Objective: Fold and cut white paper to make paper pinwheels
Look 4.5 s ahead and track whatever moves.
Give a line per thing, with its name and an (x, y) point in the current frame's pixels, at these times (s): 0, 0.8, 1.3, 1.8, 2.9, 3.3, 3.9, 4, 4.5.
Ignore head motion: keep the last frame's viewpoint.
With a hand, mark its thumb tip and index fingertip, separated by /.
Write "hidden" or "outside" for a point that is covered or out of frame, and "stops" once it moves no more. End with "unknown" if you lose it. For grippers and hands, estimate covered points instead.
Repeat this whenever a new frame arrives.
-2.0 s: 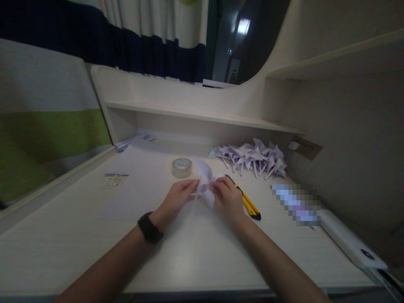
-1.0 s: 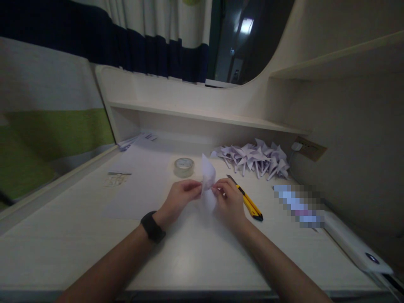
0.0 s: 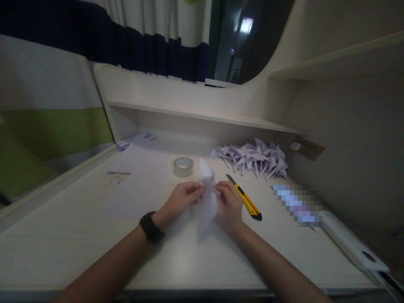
white paper pinwheel head: (208, 188) (209, 192) (204, 184) (206, 189) (210, 193) (224, 184) (232, 180) (232, 180) (222, 185)
rolled white paper stick: (202, 181) (202, 181) (202, 181) (202, 181) (202, 181) (202, 181) (202, 172) (201, 173) (197, 202)
left hand: (207, 189)/(205, 195) (203, 188)/(200, 197) (199, 183)/(201, 190) (201, 190)/(203, 199) (203, 191)/(200, 199) (196, 178)/(196, 182) (204, 176)/(206, 178) (204, 174)/(207, 174) (207, 183)/(211, 181)
right hand: (217, 192)/(212, 192) (216, 196)/(213, 199) (211, 195)/(208, 194) (213, 195)/(210, 197) (214, 198)/(207, 201) (226, 182)/(223, 179) (233, 179)/(230, 176) (232, 179)/(229, 175) (225, 185)/(221, 187)

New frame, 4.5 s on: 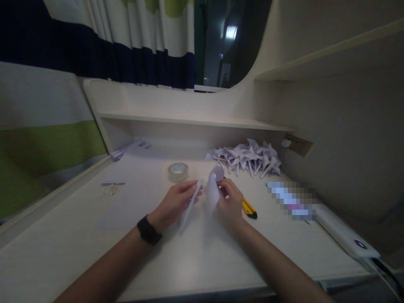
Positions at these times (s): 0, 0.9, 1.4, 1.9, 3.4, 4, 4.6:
white paper pinwheel head: (214, 187) (209, 186) (210, 190) (211, 192) (210, 193) (204, 191) (206, 191)
rolled white paper stick: (191, 206) (190, 211) (190, 212) (191, 220) (195, 229) (191, 216) (195, 225)
left hand: (200, 186)/(204, 183) (203, 189)/(207, 185) (204, 193)/(206, 187) (199, 188)/(203, 191) (199, 190)/(197, 199) stops
right hand: (217, 187)/(214, 189) (214, 189)/(211, 191) (213, 191)/(211, 194) (213, 192)/(211, 194) (213, 198)/(211, 202) (209, 201)/(204, 200) (211, 199)/(208, 201)

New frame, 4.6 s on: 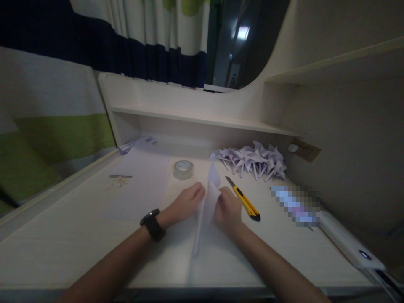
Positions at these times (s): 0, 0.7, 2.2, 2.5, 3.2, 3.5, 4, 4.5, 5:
white paper pinwheel head: (213, 190) (215, 191) (218, 192) (217, 191) (213, 188) (214, 190) (214, 199) (217, 200) (220, 199)
rolled white paper stick: (200, 222) (206, 229) hidden hidden hidden hidden hidden hidden hidden
left hand: (206, 189)/(201, 198) (206, 190)/(199, 200) (209, 193)/(211, 194) (208, 190)/(211, 188) (204, 189)/(203, 196) (205, 190)/(204, 198) (207, 195)/(205, 203) (209, 194)/(210, 194) (210, 195)/(210, 193)

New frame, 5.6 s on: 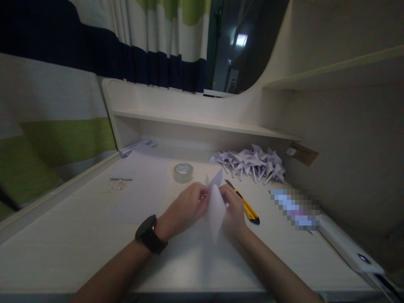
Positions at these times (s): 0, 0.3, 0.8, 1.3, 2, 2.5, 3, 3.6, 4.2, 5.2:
white paper pinwheel head: (215, 200) (214, 199) (212, 199) (213, 199) (213, 195) (213, 194) (212, 195) (213, 193) (213, 192) (216, 179)
left hand: (207, 198)/(207, 196) (207, 197)/(204, 195) (204, 199)/(205, 202) (202, 197)/(204, 200) (204, 199)/(208, 196) (203, 197)/(205, 195) (202, 198)/(203, 196) (205, 198)/(206, 195) (204, 198)/(206, 195) (201, 196)/(206, 183)
right hand: (218, 196)/(217, 203) (218, 196)/(216, 202) (216, 197)/(213, 201) (216, 200)/(212, 199) (217, 201)/(212, 200) (216, 201)/(212, 200) (219, 202)/(214, 202) (218, 200)/(214, 202) (217, 199)/(215, 201) (220, 178)/(220, 184)

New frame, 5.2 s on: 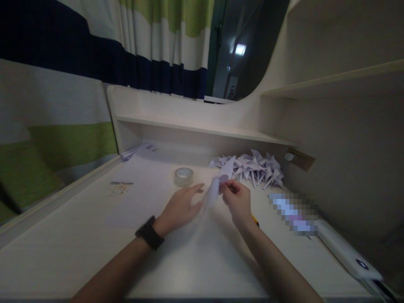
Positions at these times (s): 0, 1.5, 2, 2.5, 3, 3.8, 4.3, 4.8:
white paper pinwheel head: (217, 183) (204, 168) (196, 163) (199, 167) (202, 169) (226, 162) stops
rolled white paper stick: (203, 209) (197, 194) (197, 189) (203, 191) (202, 191) (226, 174) (226, 169) (226, 170)
left hand: (202, 200)/(206, 187) (201, 193)/(202, 193) (200, 191)/(202, 189) (200, 193)/(203, 190) (196, 190)/(198, 182) (191, 184)/(192, 198) (207, 204)/(201, 214) (207, 204)/(200, 213)
right hand: (221, 183)/(220, 188) (214, 192)/(215, 178) (204, 199)/(202, 194) (204, 200)/(204, 201) (205, 204)/(205, 206) (226, 182)/(228, 181) (227, 175)/(230, 173) (226, 174)/(229, 173)

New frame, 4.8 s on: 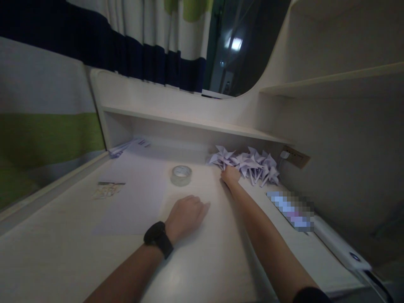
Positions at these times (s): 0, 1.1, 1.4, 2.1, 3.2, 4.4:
square white paper sheet: (131, 207) (131, 207) (131, 207) (131, 210) (201, 225) (222, 201)
left hand: (209, 205)/(202, 215) (179, 194)/(170, 192) (171, 193)/(162, 194) (162, 192)/(158, 194) (193, 203)/(189, 208) (183, 182)/(183, 186)
right hand: (224, 172)/(227, 171) (217, 184)/(219, 186) (217, 186)/(218, 187) (215, 192)/(214, 191) (198, 210)/(202, 192) (227, 196)/(223, 193)

